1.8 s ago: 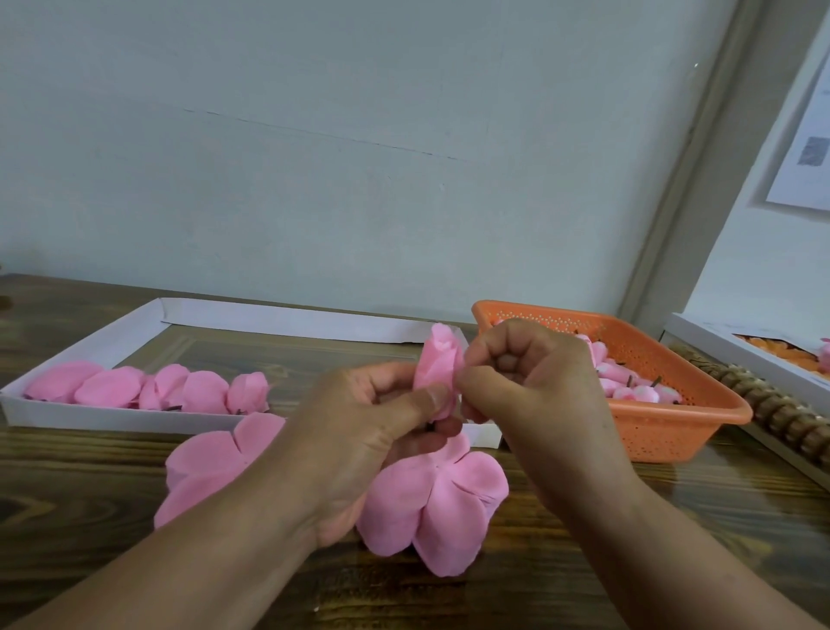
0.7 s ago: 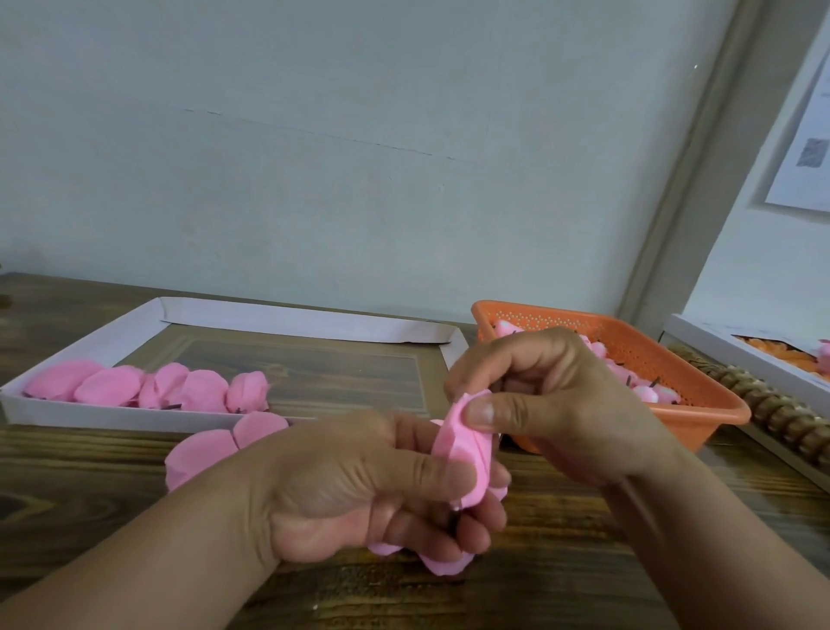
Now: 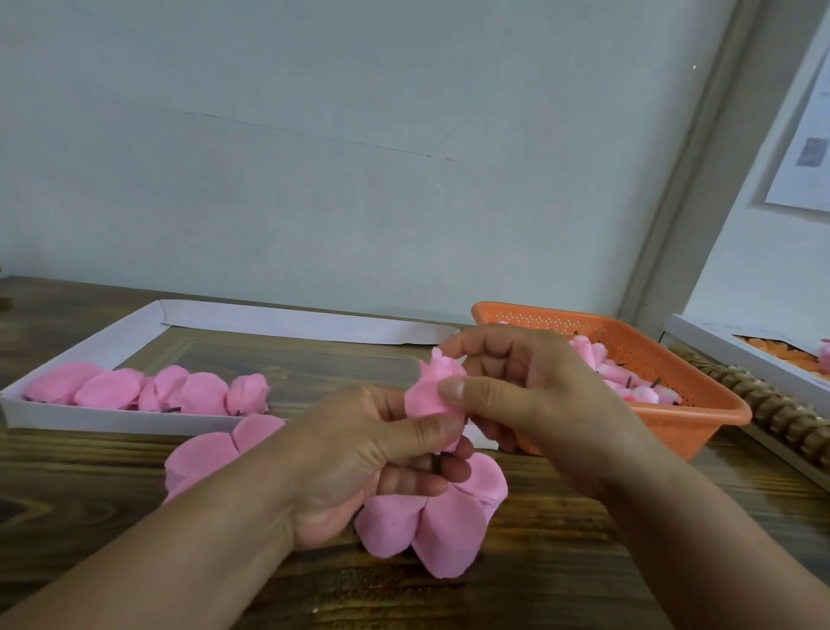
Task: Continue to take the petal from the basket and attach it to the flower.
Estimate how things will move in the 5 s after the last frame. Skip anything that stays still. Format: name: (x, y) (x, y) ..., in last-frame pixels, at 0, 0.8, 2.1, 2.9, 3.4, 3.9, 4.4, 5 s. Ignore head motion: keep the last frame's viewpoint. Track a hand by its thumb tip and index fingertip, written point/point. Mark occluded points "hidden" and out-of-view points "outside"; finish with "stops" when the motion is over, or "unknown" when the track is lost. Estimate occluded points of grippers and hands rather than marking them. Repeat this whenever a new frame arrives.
pink artificial rose bud: (436, 394) (395, 356) (386, 366) (375, 366) (368, 363) (409, 380) (415, 406) (415, 410)
left hand: (464, 437)/(479, 440) (413, 348)/(457, 363) (424, 356)/(428, 363) (437, 410)/(479, 371) (451, 389)/(458, 406) (460, 394)/(449, 417) (434, 418)/(428, 422) (456, 429)/(435, 429)
right hand: (427, 397)/(437, 373) (440, 361)/(462, 336) (406, 391)/(405, 369) (384, 401)/(370, 410) (373, 403)/(350, 430) (483, 353)/(474, 347) (416, 406)/(418, 402) (430, 396)/(431, 400)

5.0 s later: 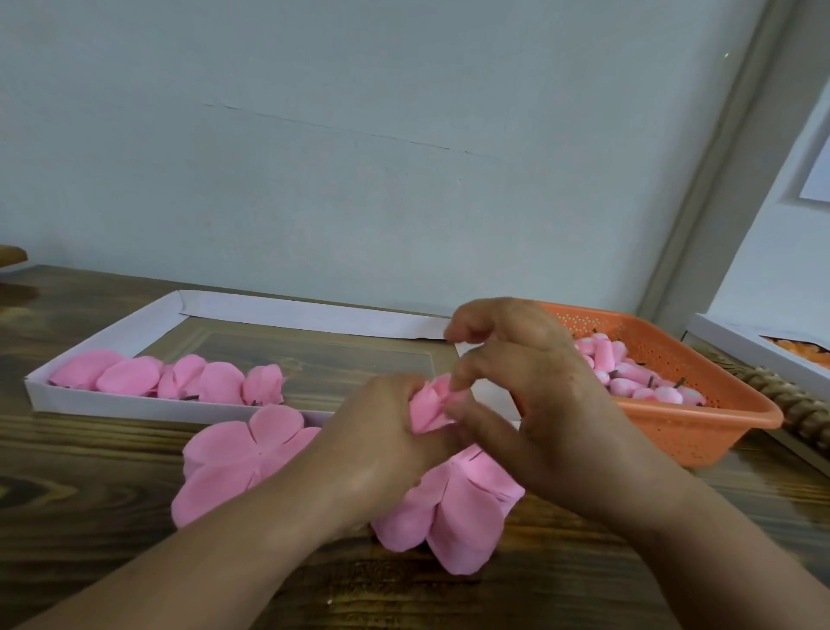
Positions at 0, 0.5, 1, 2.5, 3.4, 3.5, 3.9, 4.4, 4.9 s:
pink artificial rose bud: (433, 404) (432, 410) (430, 407) (384, 357) (398, 386) (395, 386) (371, 376) (358, 375) (366, 379)
left hand: (475, 424)/(453, 423) (477, 435)/(469, 434) (454, 417)/(445, 428) (403, 311)/(425, 365) (423, 320)/(482, 361) (413, 316)/(468, 360) (366, 298)/(385, 345) (350, 292)/(363, 353) (359, 299)/(371, 358)
right hand: (449, 389)/(449, 393) (448, 415)/(434, 404) (442, 417)/(426, 417) (402, 398)/(414, 383) (394, 432)/(391, 418) (392, 436)/(385, 422) (492, 363)/(501, 373) (462, 400)/(447, 401) (442, 432)/(435, 434)

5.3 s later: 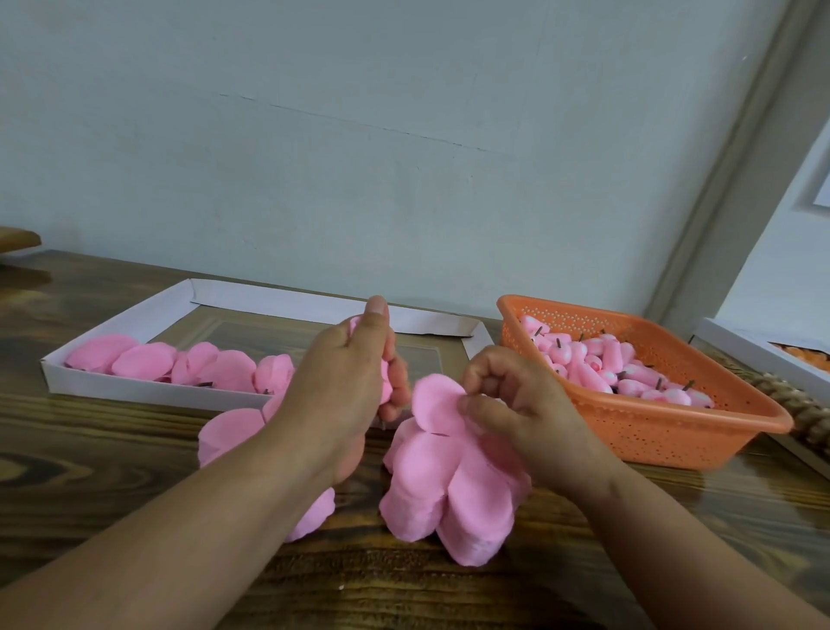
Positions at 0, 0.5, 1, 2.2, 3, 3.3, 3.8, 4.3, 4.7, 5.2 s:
pink artificial rose bud: (381, 373) (397, 406) (371, 377) (379, 382) stops
pink five-lobed petal sheet: (456, 442) (514, 396) (483, 384) (452, 433) (446, 440) (444, 443) (439, 442) (459, 450) stops
left hand: (379, 294)/(387, 354) (410, 327)/(408, 385) (362, 299)/(374, 347) (367, 304)/(381, 356) stops
right hand: (462, 400)/(469, 402) (483, 356)/(510, 354) (489, 348)/(510, 350) (456, 430)/(453, 417) (448, 435)/(466, 457) (459, 459)/(453, 467) (449, 455)/(452, 472) (466, 390)/(455, 371) (452, 403)/(449, 408) (496, 415)/(484, 415)

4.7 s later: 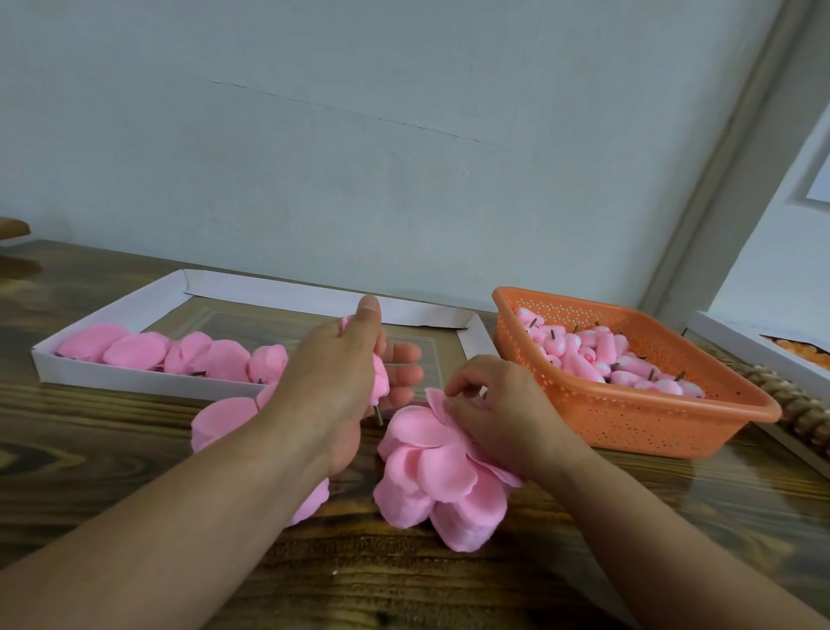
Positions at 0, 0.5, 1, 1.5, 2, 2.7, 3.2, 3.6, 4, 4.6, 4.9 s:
pink five-lobed petal sheet: (453, 438) (458, 439) (458, 441) (461, 443) (460, 444) (463, 445) (463, 444) (463, 445) (463, 445) (459, 431) (475, 393)
right hand: (446, 393)/(443, 397) (489, 405)/(478, 404) (497, 407)/(489, 416) (498, 483)/(511, 460) (481, 456)/(493, 459) (512, 463)/(492, 466) (512, 461)/(501, 470) (516, 462)/(504, 469) (513, 456)/(526, 474) (478, 431)/(483, 442) (492, 380)/(503, 383)

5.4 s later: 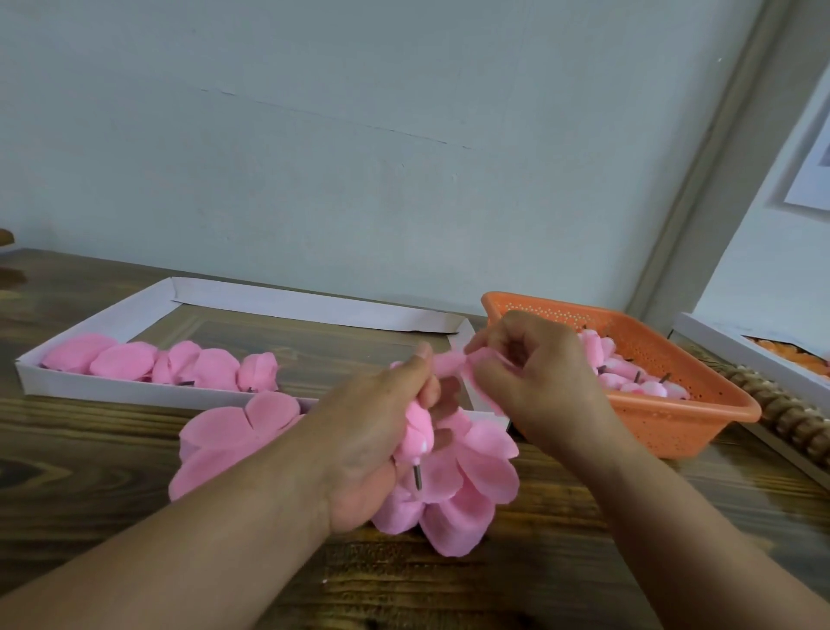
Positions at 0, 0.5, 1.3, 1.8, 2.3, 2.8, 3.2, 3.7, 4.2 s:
pink artificial rose bud: (414, 431) (413, 408) (409, 389) (417, 417) (400, 404) (408, 394) (412, 397) (495, 334) (460, 354)
pink five-lobed petal sheet: (462, 370) (440, 336) (416, 324) (438, 338) (430, 342) (426, 340) (436, 342) (422, 393) (434, 400)
left hand: (427, 344)/(429, 412) (402, 319)/(411, 377) (398, 311)/(422, 367) (397, 324)/(420, 394) (389, 328)/(412, 402) (380, 318)/(453, 370) (382, 314)/(473, 351) (404, 387)/(416, 347) (424, 418)/(395, 342)
right hand: (482, 357)/(493, 368) (440, 379)/(441, 395) (390, 410)/(412, 412) (402, 399)/(398, 403) (379, 420)/(380, 416) (380, 396)/(373, 414) (391, 410)/(367, 416) (504, 315)/(506, 325) (469, 341)/(472, 346)

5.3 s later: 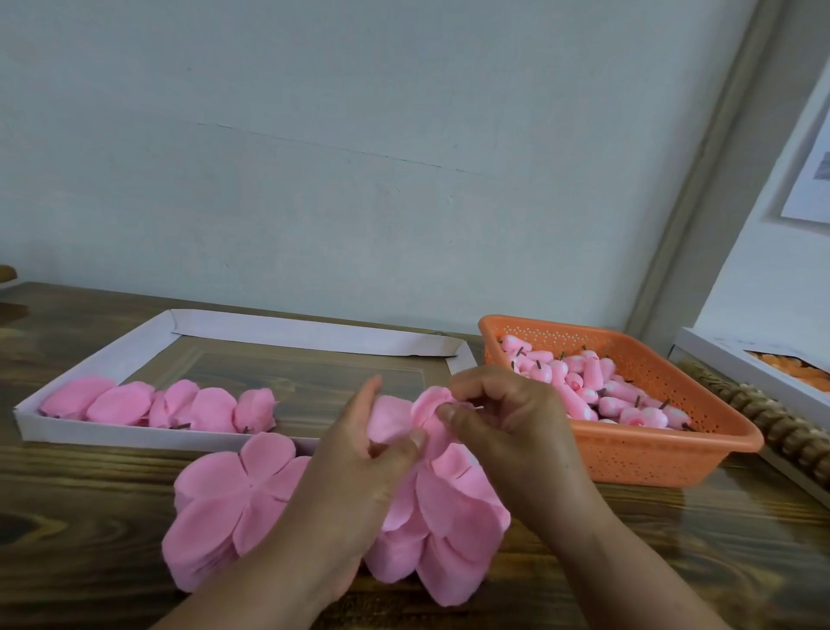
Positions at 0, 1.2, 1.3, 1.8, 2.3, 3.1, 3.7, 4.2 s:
pink artificial rose bud: (434, 420) (440, 417) (441, 418) (442, 434) (441, 429) (436, 417) (440, 435) (444, 449)
pink five-lobed petal sheet: (429, 464) (431, 477) (432, 477) (430, 489) (433, 488) (430, 479) (430, 498) (429, 509)
left hand: (427, 423)/(380, 357) (434, 443)/(458, 396) (441, 439)/(472, 401) (412, 406)/(457, 435) (429, 427)/(458, 409) (426, 418)/(448, 435) (432, 439)/(446, 436) (439, 446)/(453, 449)
right hand: (441, 409)/(435, 411) (446, 402)/(442, 416) (447, 401)/(442, 410) (446, 414)/(436, 423) (439, 405)/(437, 413) (456, 418)/(429, 411) (440, 437)/(427, 415) (442, 444)/(431, 424)

